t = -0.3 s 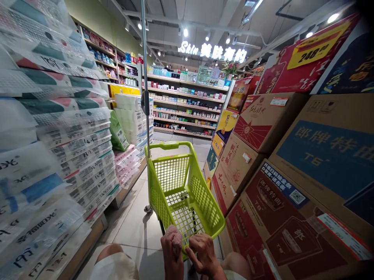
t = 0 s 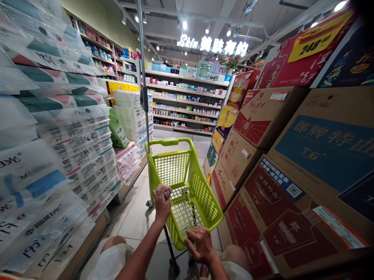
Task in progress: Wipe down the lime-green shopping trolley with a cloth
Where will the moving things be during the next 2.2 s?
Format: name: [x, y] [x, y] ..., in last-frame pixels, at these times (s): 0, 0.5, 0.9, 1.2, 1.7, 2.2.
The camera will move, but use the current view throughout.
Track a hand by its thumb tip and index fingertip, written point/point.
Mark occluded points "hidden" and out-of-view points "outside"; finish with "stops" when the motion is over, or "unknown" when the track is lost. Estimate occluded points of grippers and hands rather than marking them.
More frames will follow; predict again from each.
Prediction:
lime-green shopping trolley: [182, 194] [183, 195] [187, 193] [187, 193] [191, 193] [191, 193]
pink cloth: [164, 192] [166, 195] [168, 197] [168, 191] [169, 181] [169, 184]
right hand: [186, 239]/[191, 244] [193, 247]/[192, 246] [187, 235]/[186, 243] [191, 234]/[189, 243] [205, 232]/[208, 242] [194, 221]/[196, 225]

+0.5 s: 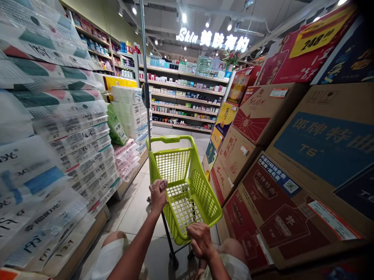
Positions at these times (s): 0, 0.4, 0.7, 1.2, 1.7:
lime-green shopping trolley: [182, 191] [186, 190] [186, 189] [190, 189] [190, 190]
pink cloth: [165, 191] [167, 193] [167, 187] [168, 177] [168, 180]
right hand: [192, 241]/[190, 240] [186, 230]/[185, 237] [190, 228]/[188, 237] [204, 227]/[206, 236] [192, 216]/[195, 220]

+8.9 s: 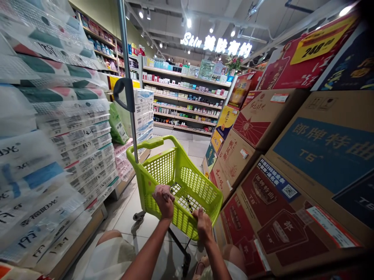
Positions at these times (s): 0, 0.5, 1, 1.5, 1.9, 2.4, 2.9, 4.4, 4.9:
lime-green shopping trolley: [175, 189] [173, 184] [174, 183] [175, 182] [175, 182] [177, 182] [177, 180] [181, 182] [183, 181]
pink cloth: [164, 193] [148, 184] [166, 187] [145, 174] [150, 176] [148, 195] [150, 203] hidden hidden
left hand: [163, 193]/[162, 188] [155, 187]/[155, 184] [170, 190]/[171, 183] [153, 179]/[155, 175] [154, 181]/[155, 175] [152, 192]/[147, 187] [155, 202]/[151, 196] unknown

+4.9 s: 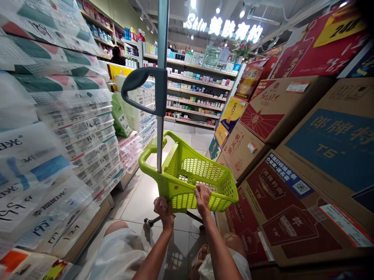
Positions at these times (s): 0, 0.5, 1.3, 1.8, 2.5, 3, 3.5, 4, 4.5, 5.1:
lime-green shopping trolley: [189, 174] [189, 176] [189, 179] [181, 180] [173, 198] [169, 194] [166, 190] stops
pink cloth: hidden hidden [158, 166] [157, 158] [150, 151] [159, 149] [171, 148] [164, 152] [162, 143] [175, 152]
right hand: [196, 189]/[195, 189] [197, 189]/[195, 188] [194, 191]/[192, 188] [187, 199]/[186, 200] [198, 177]/[201, 174] [195, 179]/[195, 178] [192, 170]/[193, 163] stops

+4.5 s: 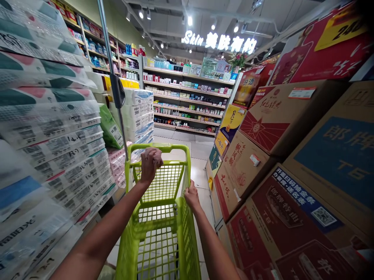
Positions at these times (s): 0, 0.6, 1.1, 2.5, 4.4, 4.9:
pink cloth: [154, 157] [170, 165] [141, 173] [179, 169] hidden [181, 168]
left hand: [153, 159]/[153, 152] [167, 170]/[169, 167] [155, 168]/[148, 163] [180, 175]/[185, 168] unknown

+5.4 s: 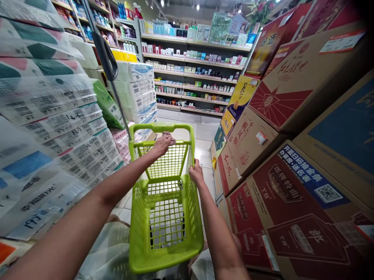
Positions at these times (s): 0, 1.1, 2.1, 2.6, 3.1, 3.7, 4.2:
lime-green shopping trolley: [164, 192] [171, 190] [172, 181] [172, 175] [171, 175] [176, 169] [176, 172]
pink cloth: [168, 140] [145, 181] [137, 157] [145, 162] [144, 172] [178, 187] [146, 174]
left hand: [165, 143]/[170, 141] [142, 189]/[151, 182] [139, 165]/[146, 158] [147, 171]/[153, 161] [149, 179]/[151, 171] [175, 190]/[183, 183] [153, 183]/[158, 173]
right hand: [192, 168]/[193, 160] [195, 167]/[197, 158] [178, 226]/[172, 214] [195, 207]/[196, 214] [205, 201]/[205, 209] [204, 191]/[199, 192] [207, 194]/[201, 194]

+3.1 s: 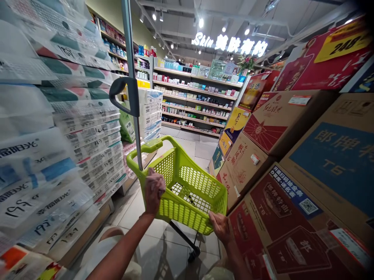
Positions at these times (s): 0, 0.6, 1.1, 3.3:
lime-green shopping trolley: [178, 187] [183, 182] [183, 184] [197, 189]
pink cloth: [156, 182] [186, 197] [158, 183] [138, 188]
left hand: [160, 188]/[161, 182] [183, 201]/[191, 194] [164, 192]/[169, 183] [138, 185]/[137, 182]
right hand: [210, 213]/[209, 223] [209, 204]/[204, 205] [211, 207]/[205, 208] [196, 192]/[193, 197]

